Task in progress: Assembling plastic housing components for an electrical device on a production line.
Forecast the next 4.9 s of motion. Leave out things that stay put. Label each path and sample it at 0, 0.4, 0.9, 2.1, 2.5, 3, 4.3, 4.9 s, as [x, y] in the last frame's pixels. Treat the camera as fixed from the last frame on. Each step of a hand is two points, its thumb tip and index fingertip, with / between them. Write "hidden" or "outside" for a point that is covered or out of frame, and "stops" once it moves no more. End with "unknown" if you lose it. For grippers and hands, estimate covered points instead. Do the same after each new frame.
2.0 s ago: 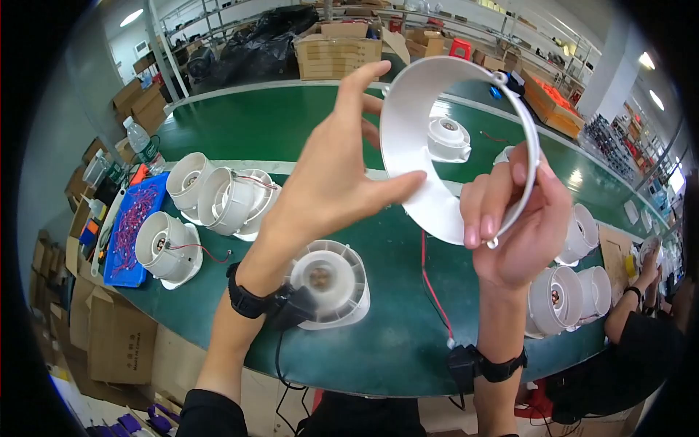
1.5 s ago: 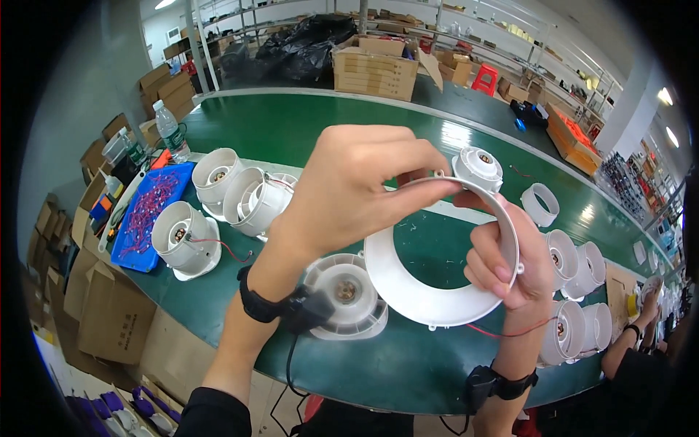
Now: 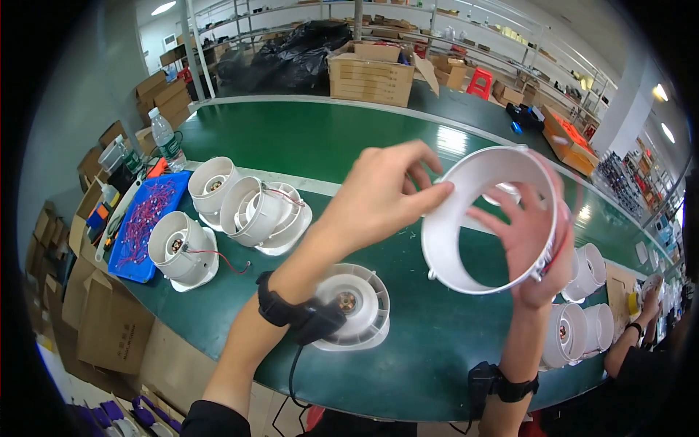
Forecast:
white plastic ring with red wire: [491, 221] [478, 201] [484, 203] [408, 159] [315, 152] stops
white square motor base: [348, 306] [348, 306] [348, 306] [348, 306] [348, 306] [416, 247] [561, 167] [534, 159]
left hand: [452, 188]/[434, 174] [463, 224]/[465, 173] [431, 173]/[445, 131] [348, 216]/[376, 159] [370, 233]/[386, 176] [341, 190]/[356, 149] [397, 151]/[401, 128] [484, 186]/[488, 120]
right hand: [574, 206]/[527, 154] [500, 268]/[543, 161] [513, 226]/[485, 207] [391, 184]/[399, 164] [347, 344]/[333, 277] [414, 280]/[429, 200] [598, 184]/[563, 154] [557, 193]/[519, 157]

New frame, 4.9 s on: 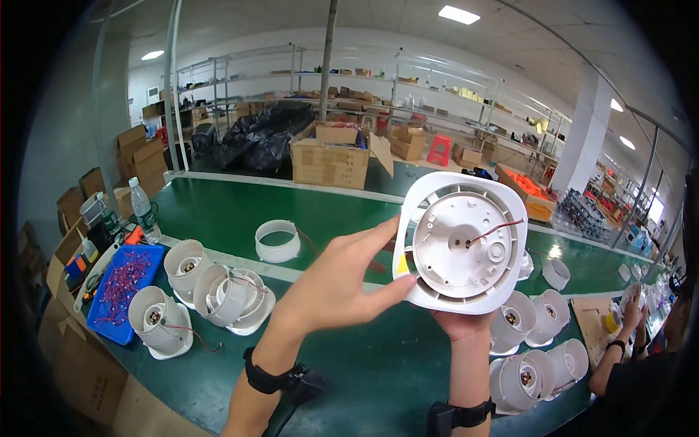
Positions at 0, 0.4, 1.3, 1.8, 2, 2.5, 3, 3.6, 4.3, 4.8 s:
white square motor base: [461, 243] [470, 240] [409, 266] [401, 281] [391, 289] [405, 294] [401, 293] [399, 266] [451, 283] [403, 294]
left hand: [412, 276]/[416, 217] [409, 257]/[416, 220] [419, 288]/[393, 171] [381, 237]/[394, 185] [366, 238]/[368, 172] [415, 306]/[423, 206] [398, 241]/[405, 190] [441, 295]/[404, 190] [430, 288]/[380, 166] [364, 203]/[379, 185]
right hand: [498, 259]/[458, 234] [504, 270]/[470, 246] [403, 283]/[382, 226] [402, 360]/[445, 219] [404, 362]/[452, 221] [431, 352]/[476, 219] [430, 358]/[481, 217] [455, 336]/[474, 201] [438, 359]/[462, 214] [403, 366]/[426, 246]

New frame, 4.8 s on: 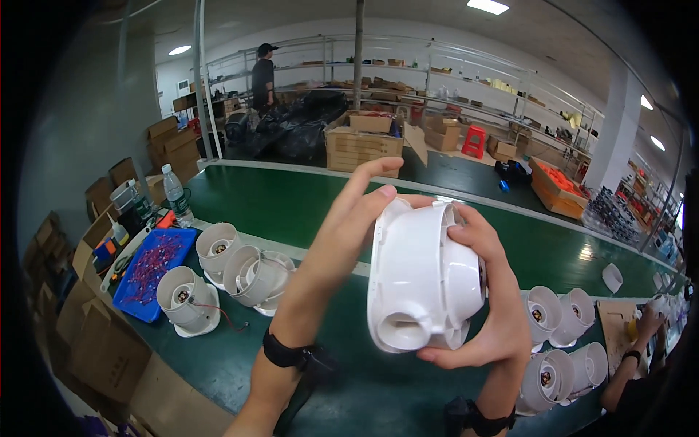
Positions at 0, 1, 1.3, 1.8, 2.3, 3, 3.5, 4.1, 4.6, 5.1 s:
white square motor base: [426, 275] [488, 278] [476, 262] [453, 267] [459, 257] [472, 270] [440, 277] [429, 254] [414, 288] [398, 265]
left hand: [392, 186]/[409, 170] [468, 357]/[517, 245] [458, 340]/[478, 191] [436, 238]/[423, 175] [445, 251]/[442, 185] [423, 231]/[423, 166] [415, 308]/[410, 159] [486, 279]/[492, 239] [424, 230]/[432, 217] [402, 218]/[393, 181]
right hand: [423, 353]/[453, 230] [548, 296]/[507, 196] [498, 283]/[494, 197] [467, 289]/[488, 199] [469, 288]/[500, 194] [474, 344]/[515, 191] [438, 365]/[481, 210] [488, 238]/[453, 201] [418, 289]/[426, 211] [428, 235]/[446, 208]

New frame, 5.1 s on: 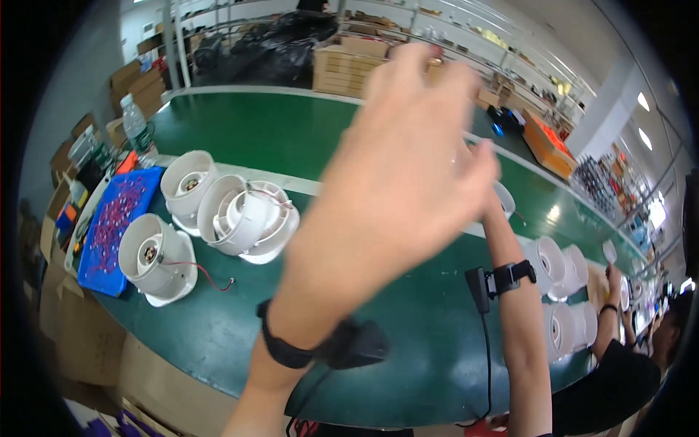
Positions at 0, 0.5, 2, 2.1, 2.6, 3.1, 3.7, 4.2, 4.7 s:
white square motor base: [430, 195] [403, 178] [531, 195] stops
white plastic ring with red wire: [234, 214] [234, 214] [250, 211] [251, 210] [462, 273] [493, 185] [542, 222] [526, 241] [540, 222]
left hand: [475, 133]/[466, 84] [488, 142]/[469, 91] [254, 186]/[256, 171] [258, 179]/[260, 168] [507, 220]/[513, 207] [476, 125]/[456, 96] [508, 292]/[554, 138] [515, 190]/[530, 168] [532, 239]/[551, 150]
right hand: [435, 164]/[455, 136] [353, 160]/[366, 138] [403, 214]/[402, 233] [404, 212]/[403, 230] [499, 247]/[462, 229] [509, 267]/[505, 245] [544, 227]/[493, 183] [541, 207]/[483, 205] [550, 200]/[498, 192]

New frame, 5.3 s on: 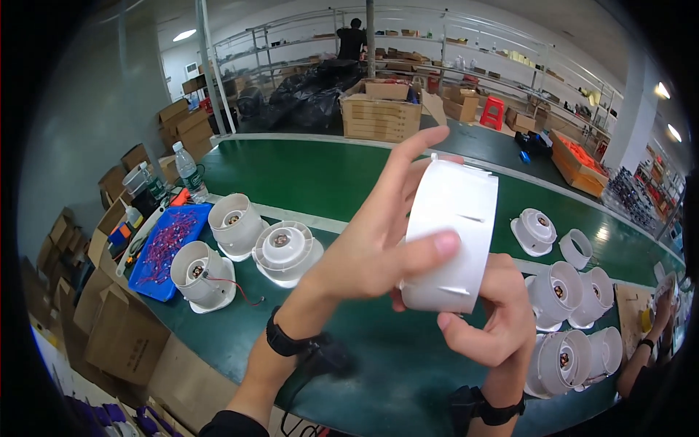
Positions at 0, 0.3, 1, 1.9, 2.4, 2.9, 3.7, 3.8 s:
white plastic ring with red wire: [450, 235] [473, 229] [452, 226] [453, 243] [431, 237] [481, 232] [454, 237] [454, 236]
left hand: [443, 219]/[443, 139] [463, 298]/[461, 152] [431, 197]/[411, 125] [416, 196]/[379, 111] [429, 200]/[419, 130] [469, 299]/[466, 146] [420, 193]/[425, 139] [419, 196]/[427, 139]
right hand: [455, 317]/[422, 290] [485, 284]/[455, 222] [478, 281]/[462, 232] [474, 319]/[460, 283] [446, 320]/[433, 279] [500, 254]/[456, 224] [466, 295]/[441, 271] [471, 292]/[443, 266]

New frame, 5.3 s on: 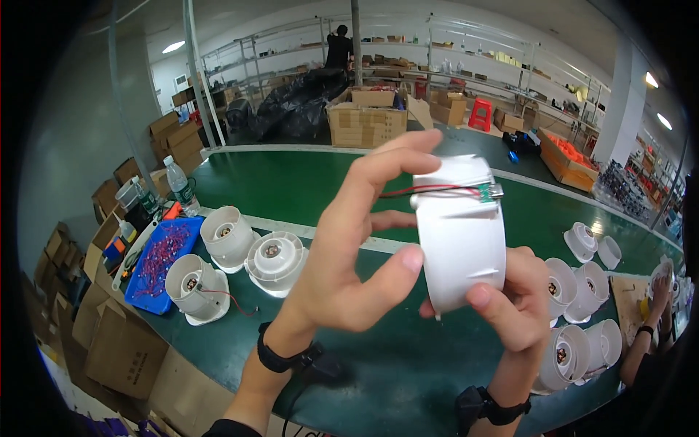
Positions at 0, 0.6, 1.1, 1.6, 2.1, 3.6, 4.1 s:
white plastic ring with red wire: [460, 233] [462, 212] [420, 232] [433, 211] [469, 226] stops
white square motor base: [277, 262] [277, 262] [277, 262] [277, 262] [277, 262] [401, 213] [412, 213]
left hand: [418, 246]/[428, 156] [362, 171]/[370, 155] [328, 163]/[328, 153] [282, 150]/[284, 145] [328, 180]/[325, 170] [402, 263]/[420, 228] [152, 278]/[161, 266]
right hand: [472, 288]/[440, 262] [469, 247]/[476, 227] [449, 232]/[439, 220] [427, 227]/[429, 213] [442, 264]/[437, 257] [435, 266]/[429, 264] [439, 263]/[433, 262]

